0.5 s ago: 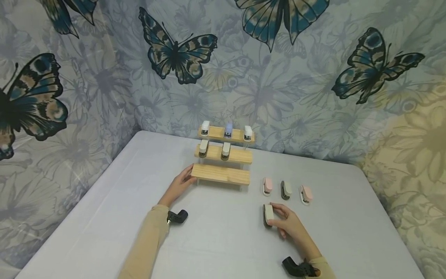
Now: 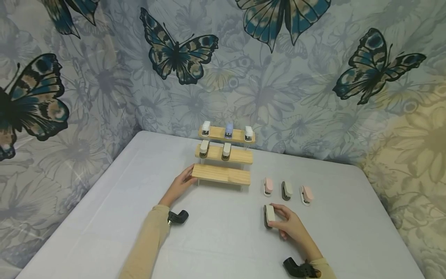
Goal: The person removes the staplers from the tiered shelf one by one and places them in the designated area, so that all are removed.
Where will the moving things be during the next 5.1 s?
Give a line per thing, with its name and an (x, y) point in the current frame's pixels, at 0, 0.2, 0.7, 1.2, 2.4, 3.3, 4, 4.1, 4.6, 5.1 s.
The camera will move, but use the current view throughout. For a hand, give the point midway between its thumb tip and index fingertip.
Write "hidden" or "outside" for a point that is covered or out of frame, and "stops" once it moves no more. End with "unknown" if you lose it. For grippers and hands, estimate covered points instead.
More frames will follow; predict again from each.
right hand: (275, 214) (276, 214) (276, 214) (276, 214) (261, 169) (244, 157) (235, 148) (234, 147) (233, 148) (234, 152)

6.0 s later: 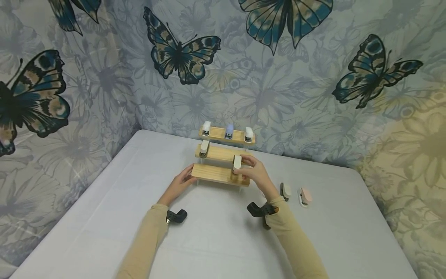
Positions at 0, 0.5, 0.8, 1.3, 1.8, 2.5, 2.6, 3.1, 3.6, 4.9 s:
cream and olive stapler: (237, 164) (253, 174) (263, 180) (273, 192) (287, 207) (290, 220) stops
right hand: (243, 163) (259, 172) (270, 178) (281, 191) (294, 206) (297, 219) (297, 220) (296, 221) (297, 223) (297, 205)

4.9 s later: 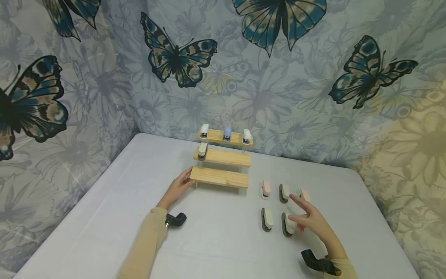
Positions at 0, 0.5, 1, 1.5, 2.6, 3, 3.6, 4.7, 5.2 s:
cream and olive stapler: (203, 150) (203, 150) (203, 150) (203, 150) (203, 150) (203, 150) (202, 151) (219, 167) (245, 175)
right hand: (296, 205) (277, 183) (258, 170) (248, 159) (217, 153) (212, 150) (209, 147) (225, 163) (252, 171)

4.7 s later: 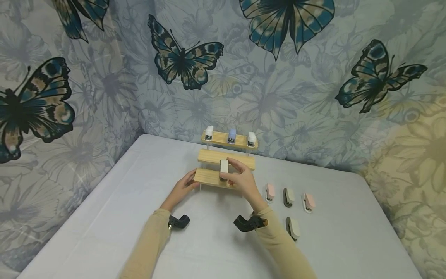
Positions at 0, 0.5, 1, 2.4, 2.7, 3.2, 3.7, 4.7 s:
cream and olive stapler: (224, 170) (250, 178) (271, 188) (318, 224) (320, 229) (318, 231) stops
right hand: (230, 166) (257, 175) (278, 185) (328, 221) (330, 226) (326, 228) stops

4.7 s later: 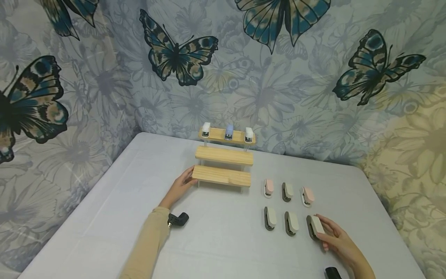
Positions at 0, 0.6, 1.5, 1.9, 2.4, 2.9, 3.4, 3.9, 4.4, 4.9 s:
white stapler: (249, 135) (249, 135) (249, 135) (249, 135) (249, 135) (249, 135) (249, 135) (247, 137) (247, 142) (249, 148)
right hand: (323, 225) (327, 218) (303, 176) (284, 160) (267, 140) (257, 132) (255, 131) (253, 134) (252, 138) (254, 143)

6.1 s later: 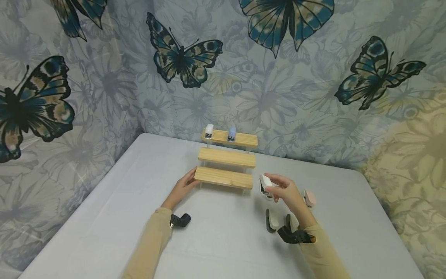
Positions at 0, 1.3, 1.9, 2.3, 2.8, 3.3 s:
white stapler: (266, 185) (273, 236) (273, 252) (273, 259) stops
right hand: (272, 182) (280, 236) (279, 250) (277, 259) (278, 263) (280, 263)

